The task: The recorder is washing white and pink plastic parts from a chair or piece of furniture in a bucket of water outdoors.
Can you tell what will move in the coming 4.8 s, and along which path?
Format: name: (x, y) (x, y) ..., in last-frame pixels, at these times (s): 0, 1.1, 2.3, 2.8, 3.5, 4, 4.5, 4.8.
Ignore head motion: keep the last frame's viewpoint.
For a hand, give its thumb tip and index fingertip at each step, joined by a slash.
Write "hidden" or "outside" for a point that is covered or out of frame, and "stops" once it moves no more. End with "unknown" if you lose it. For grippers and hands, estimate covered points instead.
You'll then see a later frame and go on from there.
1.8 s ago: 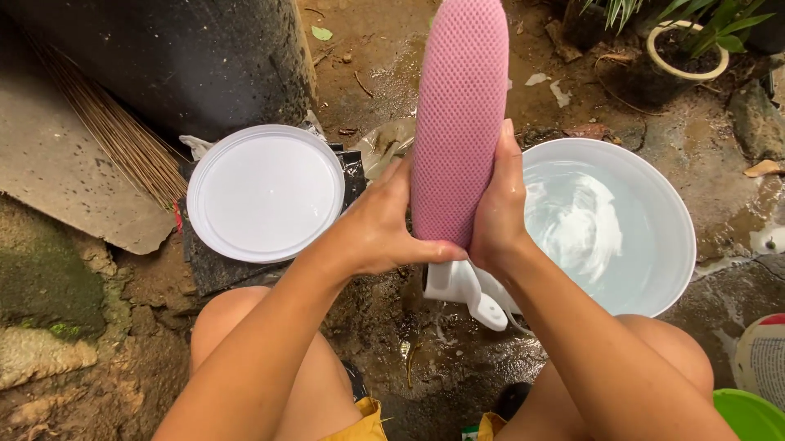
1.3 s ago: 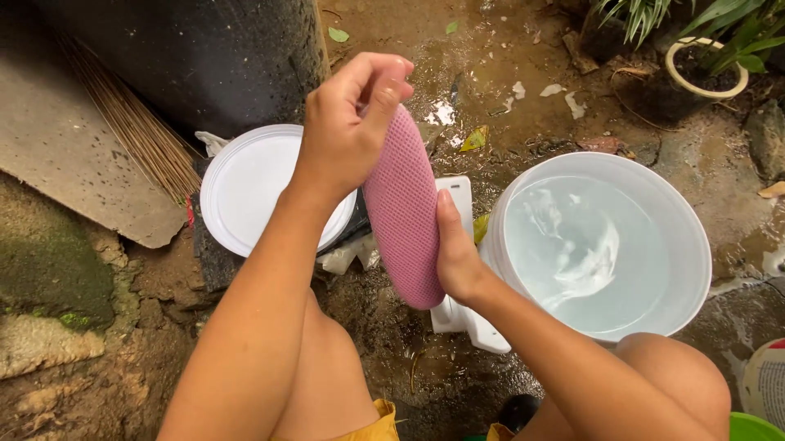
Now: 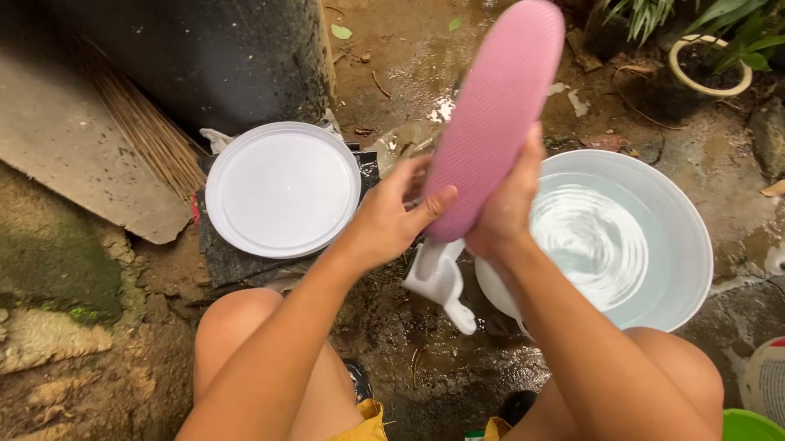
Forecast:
pink padded chair armrest with white bracket: (483, 141) (438, 186) (407, 162) (443, 147) (392, 150) (435, 143) (460, 157) (458, 160)
left hand: (456, 193)/(429, 151) (415, 88)/(446, 125) (349, 67)/(405, 110) (403, 61)/(427, 108) (343, 63)/(383, 95) (396, 50)/(417, 100) (442, 51)/(471, 101) (454, 59)/(475, 110)
right hand: (541, 134)/(466, 129) (442, 151)/(457, 167) (563, 207)/(569, 223) (554, 131)/(534, 137) (567, 246)/(568, 260) (472, 89)/(461, 91) (499, 66)/(450, 104) (496, 74)/(471, 111)

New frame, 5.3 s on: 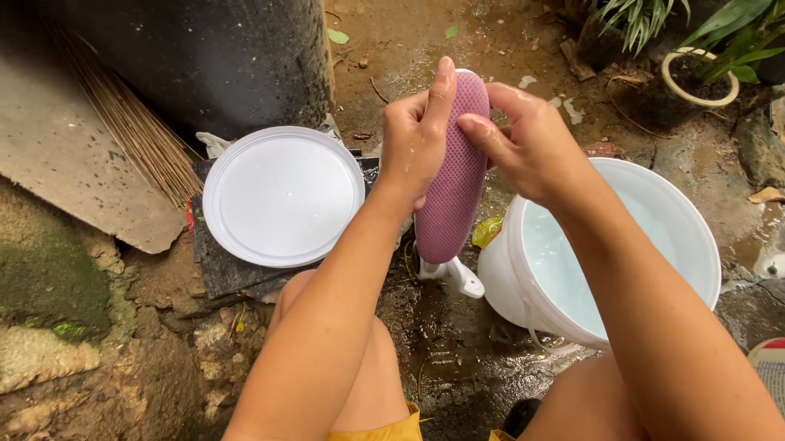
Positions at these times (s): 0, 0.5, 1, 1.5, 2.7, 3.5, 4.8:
pink padded chair armrest with white bracket: (454, 174) (439, 186) (438, 176) (426, 169) (468, 205) (440, 168) (424, 165)
left hand: (445, 68)/(461, 123) (403, 68)/(437, 113) (394, 68)/(437, 100) (373, 47)/(422, 96) (411, 83)/(448, 86) (365, 61)/(419, 115) (340, 48)/(416, 81)
right hand: (462, 121)/(462, 105) (439, 166)/(448, 117) (439, 213)/(458, 116) (445, 273)/(452, 182) (453, 182)/(486, 69) (439, 275)/(476, 158) (417, 281)/(428, 170)

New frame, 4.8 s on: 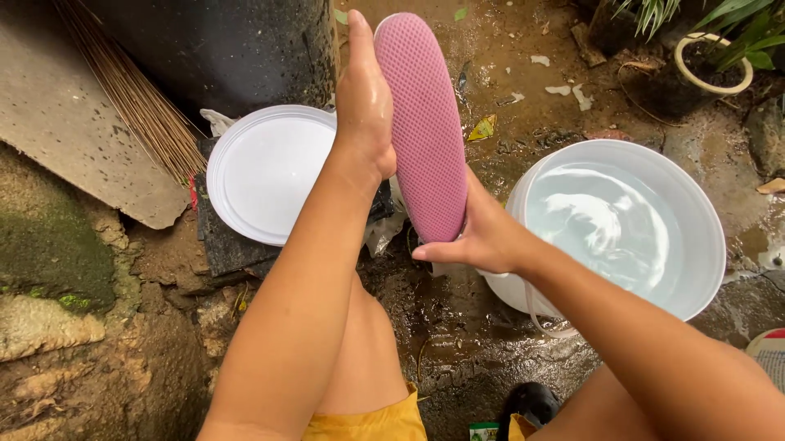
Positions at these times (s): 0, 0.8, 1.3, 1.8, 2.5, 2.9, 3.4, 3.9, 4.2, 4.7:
pink padded chair armrest with white bracket: (428, 141) (498, 102) (501, 103) (434, 107) (398, 98) (416, 93) (400, 91) (417, 106) (402, 101) (401, 55)
left hand: (346, 17)/(422, 54) (504, 155)/(488, 82) (476, 250)/(481, 118) (430, 40)/(440, 70) (358, 10)/(401, 48) (374, 34)/(418, 71) (340, 21)/(420, 52) (367, 62)/(438, 79) (350, 42)/(415, 61) (361, 15)/(365, 8)
right hand: (419, 258)/(432, 147) (558, 120)/(479, 110) (563, 102)/(479, 98) (447, 186)/(452, 164) (535, 168)/(540, 193) (579, 232)/(583, 244) (579, 212)/(582, 229) (565, 123)/(541, 137) (570, 214)/(567, 226) (585, 108)/(554, 110)

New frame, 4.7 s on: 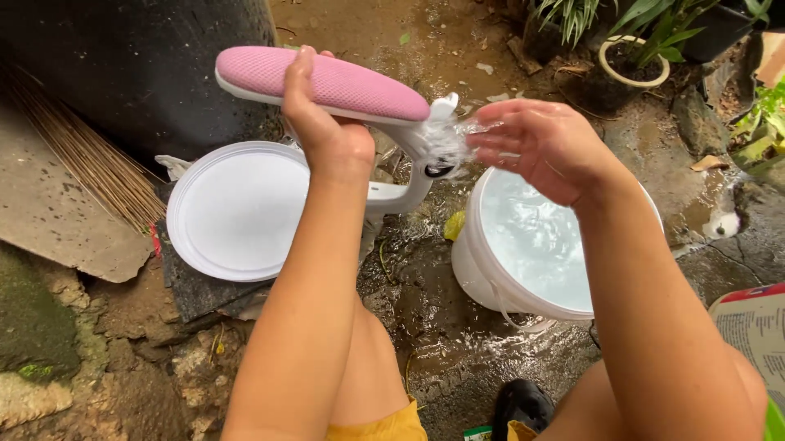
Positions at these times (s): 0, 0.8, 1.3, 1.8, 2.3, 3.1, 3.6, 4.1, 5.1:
pink padded chair armrest with white bracket: (343, 88) (369, 95) (374, 102) (421, 104) (388, 115) (363, 119) (381, 104) (364, 112) (356, 148)
left hand: (300, 58)/(305, 49) (338, 54)/(351, 44) (330, 58)/(352, 49) (317, 77)/(358, 56) (316, 80)/(359, 65) (274, 82)/(332, 65) (271, 75)/(331, 54) (263, 62)/(328, 45) outside/(314, 43)
right hand: (513, 117)/(488, 121) (507, 74)/(478, 82) (538, 205)/(524, 208) (386, 123)/(375, 74) (462, 159)/(481, 131) (439, 139)/(429, 127) (314, 164)/(311, 74) (435, 154)/(458, 110) (335, 177)/(326, 180)

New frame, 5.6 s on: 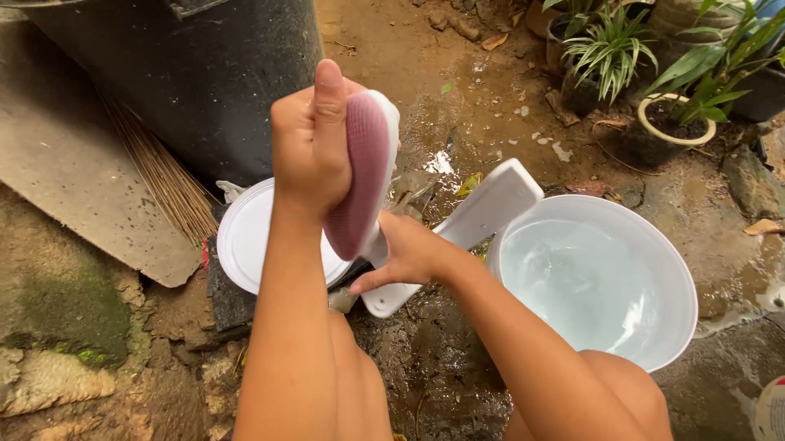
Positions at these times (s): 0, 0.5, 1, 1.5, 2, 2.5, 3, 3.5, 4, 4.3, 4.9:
pink padded chair armrest with white bracket: (365, 181) (330, 173) (379, 192) (449, 181) (407, 161) (289, 155) (296, 181) (204, 244) (217, 276) (215, 288) (178, 221)
left hand: (327, 74)/(376, 119) (240, 48)/(337, 50) (308, 95)/(376, 69) (404, 91)/(494, 101) (345, 94)/(416, 66) (116, 110)/(208, 64) (145, 132)/(228, 103) (25, 210)/(94, 176) (136, 220)/(121, 233) (154, 251)/(112, 263) (51, 184)/(115, 148)
right hand: (352, 276)/(351, 218) (348, 295)/(341, 268) (398, 316)/(386, 286) (471, 95)/(485, 70) (455, 171)/(485, 128) (428, 222)/(440, 180) (438, 232)/(441, 212) (384, 242)/(382, 245) (342, 235)/(363, 222) (331, 250)/(354, 234) (386, 227)/(388, 219)

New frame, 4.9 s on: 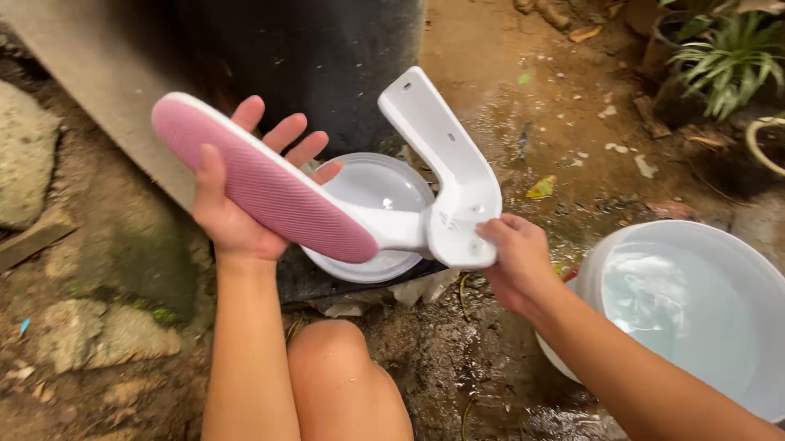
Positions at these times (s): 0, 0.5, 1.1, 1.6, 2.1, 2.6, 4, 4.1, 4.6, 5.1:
pink padded chair armrest with white bracket: (288, 196) (491, 207) (574, 211) hidden hidden hidden hidden hidden hidden hidden
left hand: (196, 146)/(247, 112) (468, 172)/(488, 168) (575, 188)/(558, 179) unknown
right hand: (482, 228)/(480, 219) (646, 266)/(641, 288) outside/(728, 140) unknown

